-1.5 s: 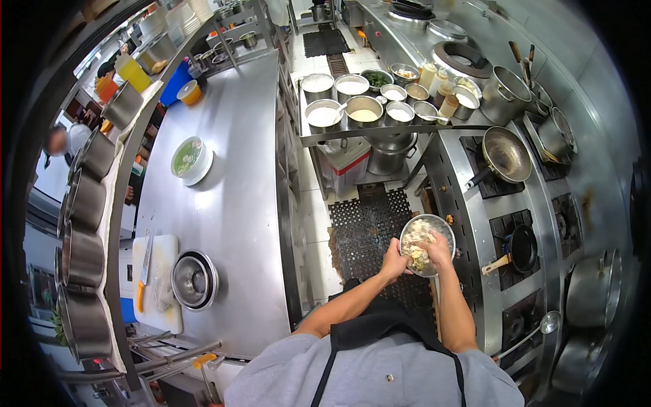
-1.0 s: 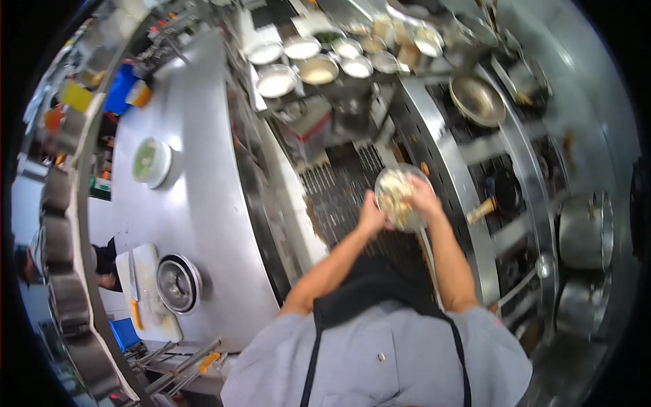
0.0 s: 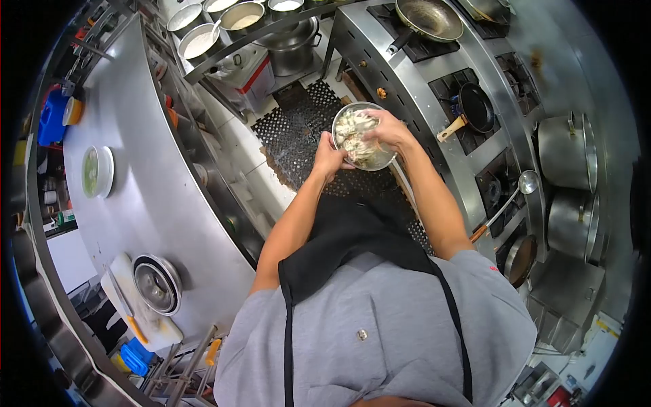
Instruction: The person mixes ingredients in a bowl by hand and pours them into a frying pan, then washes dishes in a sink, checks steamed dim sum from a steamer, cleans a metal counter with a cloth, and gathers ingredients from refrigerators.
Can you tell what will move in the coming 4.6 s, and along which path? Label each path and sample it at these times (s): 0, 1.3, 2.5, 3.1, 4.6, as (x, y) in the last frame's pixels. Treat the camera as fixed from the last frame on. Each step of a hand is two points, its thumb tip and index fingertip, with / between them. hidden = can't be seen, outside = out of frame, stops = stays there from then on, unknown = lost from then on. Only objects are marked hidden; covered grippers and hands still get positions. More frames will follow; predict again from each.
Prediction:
steel mixing bowl: (364, 136) (359, 130) (355, 129) (360, 132) (385, 131)
battered vegetable mixture: (357, 136) (366, 130) (353, 129) (355, 133) (375, 130)
left hand: (347, 151)/(339, 140) (336, 145)/(328, 133) (340, 145)/(331, 135) (342, 144)/(335, 135) (362, 146)/(357, 134)
right hand: (364, 140)/(356, 119) (347, 150)/(338, 139) (368, 134)/(363, 111) (360, 138)/(361, 113) (372, 131)/(375, 116)

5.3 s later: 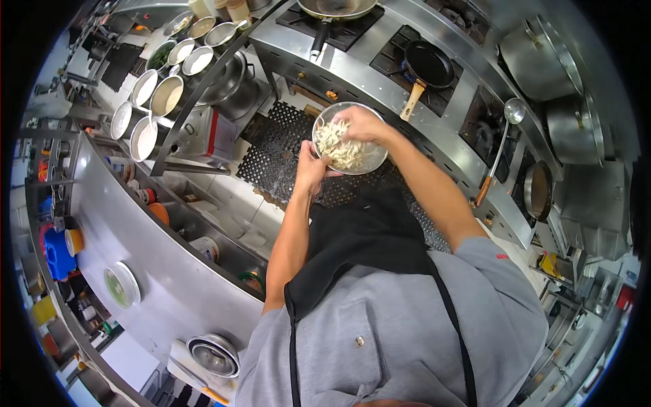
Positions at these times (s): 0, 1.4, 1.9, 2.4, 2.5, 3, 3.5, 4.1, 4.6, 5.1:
steel mixing bowl: (350, 138) (455, 30) (452, 33) (460, 33) (459, 31) (429, 18) (407, 12) (372, 40) (345, 68) (346, 69)
battered vegetable mixture: (339, 142) (447, 63) (441, 66) (441, 66) (441, 66) (440, 61) (433, 59) (427, 62) stops
left hand: (330, 157)/(321, 147) (438, 29)/(445, 22) (430, 25)/(432, 19) (440, 31)/(445, 24) (439, 28)/(444, 21) (408, 21)/(407, 14) (393, 23)/(387, 16) (364, 60)/(352, 52) (342, 92)/(327, 85) (341, 94)/(328, 87)
right hand: (345, 143)/(334, 127) (442, 44)/(440, 31) (433, 50)/(424, 40) (444, 46)/(437, 34) (442, 52)/(433, 42) (443, 63)/(432, 56) (442, 58)/(435, 53) (434, 55)/(430, 52) (436, 54)/(428, 51) (433, 74)/(430, 74)

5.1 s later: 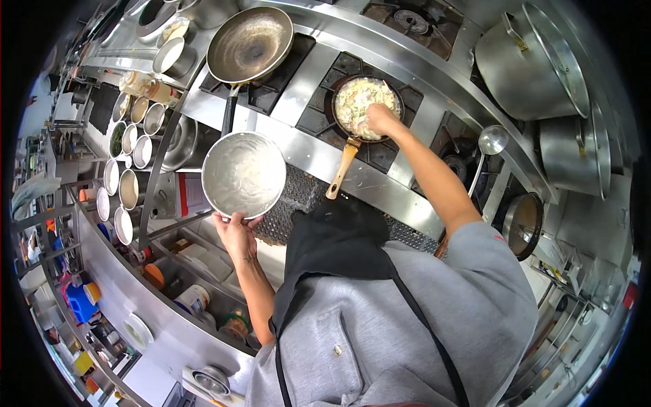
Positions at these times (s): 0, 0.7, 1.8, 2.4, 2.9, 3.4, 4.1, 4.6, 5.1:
steel mixing bowl: (244, 175) (244, 175) (255, 207) (472, 300) (513, 334) (564, 312) (592, 266) (581, 252) (582, 251)
battered vegetable mixture: (365, 107) (364, 109) (366, 110) (377, 114) (377, 114) hidden hidden hidden hidden
left hand: (240, 212)/(228, 205) (241, 211)/(229, 205) (249, 241)/(236, 233) (438, 286)/(444, 276) (507, 321)/(510, 316) (561, 303)/(563, 300) (591, 256)/(592, 253) (581, 242)/(580, 237) (597, 237)/(602, 234)
right hand: (373, 121)/(371, 119) (383, 104)/(377, 102) (376, 110)/(371, 107) (492, 304)/(491, 299) (498, 367)/(500, 364) (488, 358)/(487, 356) (565, 318)/(565, 317) (576, 303)/(576, 302) (589, 280)/(590, 278)

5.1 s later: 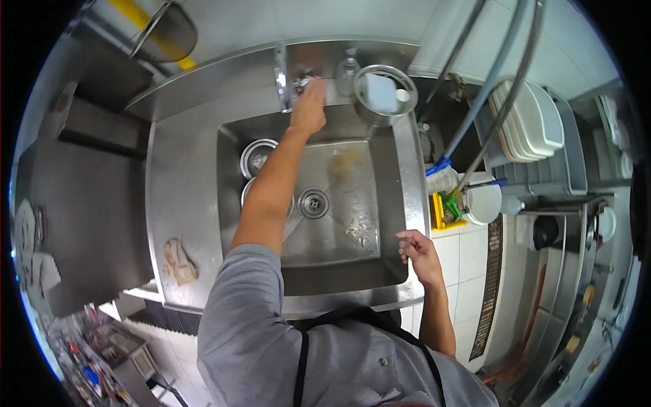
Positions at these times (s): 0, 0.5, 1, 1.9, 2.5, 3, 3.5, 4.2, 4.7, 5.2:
steel mixing bowl: (264, 199) (264, 199) (266, 202) (334, 160) (334, 160) (334, 160) (334, 160) hidden hidden hidden
chrome faucet handle: (307, 85) (301, 89) (301, 89) (301, 89) (301, 89) (304, 80) (198, 232) hidden hidden hidden
steel steamer drawer: (102, 281) (102, 281) (102, 281) (102, 281) (102, 281) (102, 281) (102, 281) (92, 285) (108, 336) (112, 350)
left hand: (320, 101)/(313, 75) (238, 165)/(236, 161) (252, 184)/(253, 182) (275, 133)/(290, 118) (289, 124)/(305, 120) (217, 322)/(214, 317) (295, 384)/(297, 385) (192, 379)/(193, 378) (151, 355)/(153, 355) (143, 342)/(145, 343)
right hand: (404, 246)/(398, 236) (287, 131)/(282, 133) (283, 147)/(278, 145) (290, 141)/(287, 137) (288, 121)/(297, 124) (309, 69)/(306, 68) (199, 270)/(206, 266) (92, 317)/(85, 312) (113, 361)/(112, 358) (108, 370)/(107, 368)

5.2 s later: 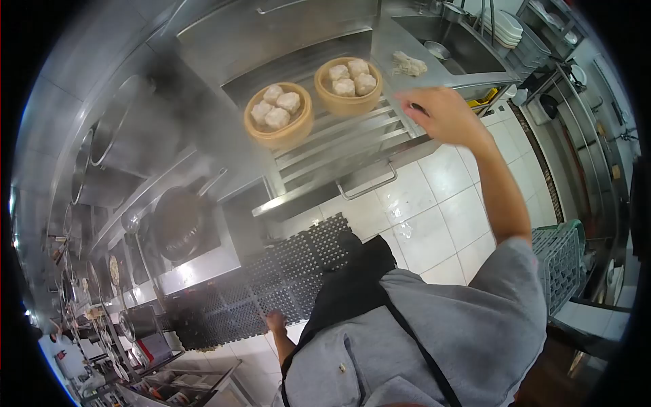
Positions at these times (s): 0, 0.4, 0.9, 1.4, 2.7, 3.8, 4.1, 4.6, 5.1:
bamboo dim sum basket: (278, 114) (278, 114) (277, 113) (318, 146) (324, 148) (324, 148) (324, 148) (324, 148) (324, 155)
bamboo dim sum basket: (348, 84) (348, 84) (348, 84) (348, 84) (345, 87) (345, 88) (352, 85) (322, 128) (318, 132)
left hand: (275, 309)/(278, 309) (298, 310)/(298, 309) (289, 301)/(289, 301) (299, 308)/(300, 308) (246, 291)/(247, 290) (255, 294)/(257, 293) (230, 276)/(232, 275) (239, 162)/(242, 161) (276, 131)/(286, 160)
right hand: (412, 104)/(410, 96) (385, 86)/(381, 84) (339, 122)/(320, 115) (336, 127)/(309, 129) (368, 75)/(365, 74) (379, 57)/(379, 58) (375, 73)/(386, 83) (342, 105)/(360, 115) (332, 89)/(337, 119)

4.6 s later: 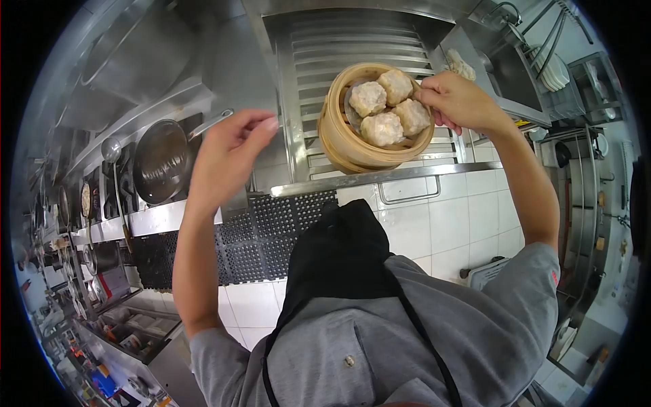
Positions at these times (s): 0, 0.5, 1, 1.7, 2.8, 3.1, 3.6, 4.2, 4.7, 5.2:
steel steamer drawer: (384, 168) (384, 168) (384, 168) (384, 168) (384, 168) (354, 141) (333, 53) (268, 100) hidden hidden
bamboo dim sum basket: (351, 144) (360, 136) (334, 72) (217, 145) (199, 227) (202, 223) (198, 224) (198, 223) (186, 333) outside
bamboo dim sum basket: (381, 112) (374, 114) (342, 41) (214, 85) (194, 215) (196, 213) (199, 213) (197, 211) (186, 319) outside
left hand: (272, 123)/(271, 121) (331, 97)/(324, 133) (277, 30)/(273, 74) (155, 138)/(202, 116) (178, 243)/(186, 228) (178, 246)/(188, 233) (181, 244)/(187, 233) (175, 233)/(181, 220) (181, 347)/(180, 331) outside
right hand: (418, 97)/(431, 117) (414, 74)/(396, 105) outside/(369, 21) (232, 45)/(260, 67) (248, 219)/(249, 216) (406, 200)/(398, 200) (376, 37)/(377, 42) (192, 194)/(198, 203) (171, 313)/(176, 308) outside

